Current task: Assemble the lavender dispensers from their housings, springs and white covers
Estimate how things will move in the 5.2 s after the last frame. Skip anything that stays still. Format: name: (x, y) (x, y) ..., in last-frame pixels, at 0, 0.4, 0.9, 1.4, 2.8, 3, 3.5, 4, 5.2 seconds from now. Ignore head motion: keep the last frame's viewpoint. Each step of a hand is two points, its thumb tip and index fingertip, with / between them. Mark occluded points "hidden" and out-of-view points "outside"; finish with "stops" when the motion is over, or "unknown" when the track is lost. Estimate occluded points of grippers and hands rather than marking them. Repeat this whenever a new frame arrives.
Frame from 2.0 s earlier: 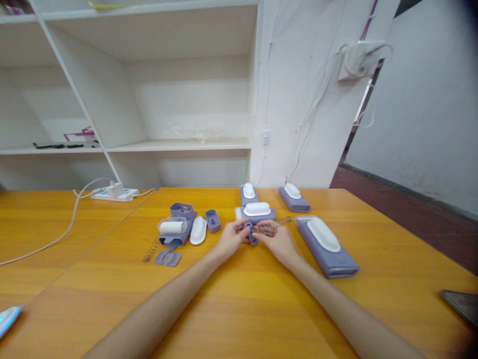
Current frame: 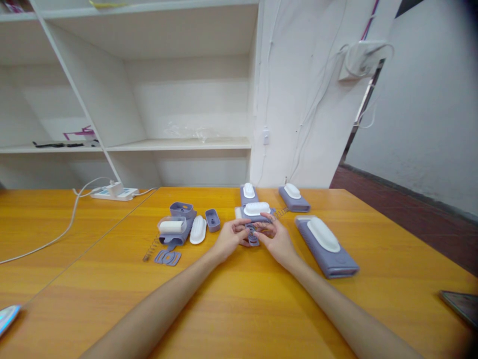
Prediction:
metal coil spring: (270, 221) (270, 222) (269, 222) (272, 230) (272, 232) (272, 233) (269, 231) (268, 240) (260, 229)
right hand: (256, 233)/(261, 215) (257, 232)/(261, 215) (253, 235)/(257, 222) (256, 233)/(257, 226) (256, 234)/(255, 224) (256, 236)/(253, 224) (255, 235)/(254, 228) stops

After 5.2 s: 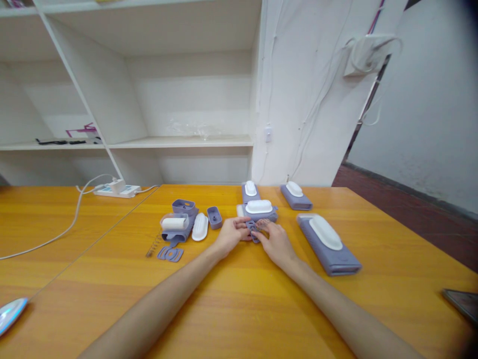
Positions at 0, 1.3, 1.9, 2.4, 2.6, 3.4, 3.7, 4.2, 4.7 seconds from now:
metal coil spring: (262, 226) (266, 225) (266, 219) (266, 218) (266, 218) (266, 212) (267, 211) (270, 213) (272, 215)

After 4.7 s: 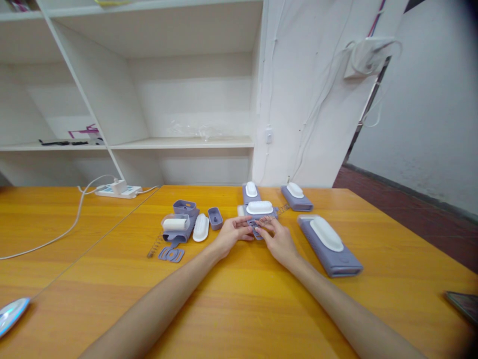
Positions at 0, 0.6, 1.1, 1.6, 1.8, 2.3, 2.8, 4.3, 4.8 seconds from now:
metal coil spring: (273, 216) (264, 215) (264, 215) (268, 219) (267, 221) (268, 236) (266, 226) (264, 222) (260, 223)

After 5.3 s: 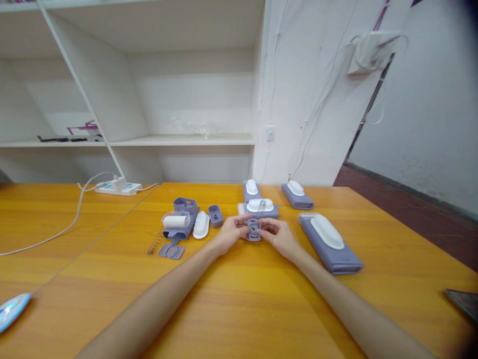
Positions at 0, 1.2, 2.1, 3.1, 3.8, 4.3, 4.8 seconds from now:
metal coil spring: (259, 212) (259, 229) (272, 232) (272, 237) (262, 229) (259, 219) (271, 224)
left hand: (255, 230)/(255, 215) (256, 232)/(257, 219) (256, 237)/(261, 222) (256, 239)/(260, 223) (253, 228)/(254, 214) (254, 230)/(253, 217) (253, 226)/(248, 216)
right hand: (258, 231)/(255, 224) (254, 236)/(258, 228) (256, 236)/(256, 228) (260, 233)/(260, 237) (256, 234)/(254, 219) (255, 237)/(253, 226) (258, 234)/(255, 213)

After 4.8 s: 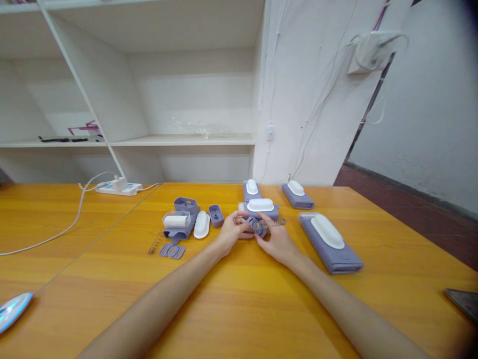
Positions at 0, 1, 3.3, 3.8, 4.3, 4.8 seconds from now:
metal coil spring: (272, 223) (241, 242) hidden (256, 293) (286, 230) (276, 220)

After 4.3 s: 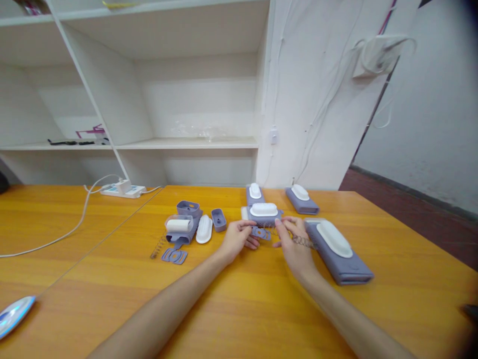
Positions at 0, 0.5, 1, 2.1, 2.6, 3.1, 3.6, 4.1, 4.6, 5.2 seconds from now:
metal coil spring: (291, 237) (280, 226) (279, 223) (284, 222) stops
left hand: (254, 228)/(256, 224) (256, 225)/(257, 224) (259, 230)/(259, 224) stops
right hand: (275, 222)/(274, 232) (262, 232)/(264, 227) (266, 227)/(269, 227) (267, 224)/(274, 227) (267, 226)/(272, 227) (266, 226)/(272, 227) (268, 226)/(272, 226) stops

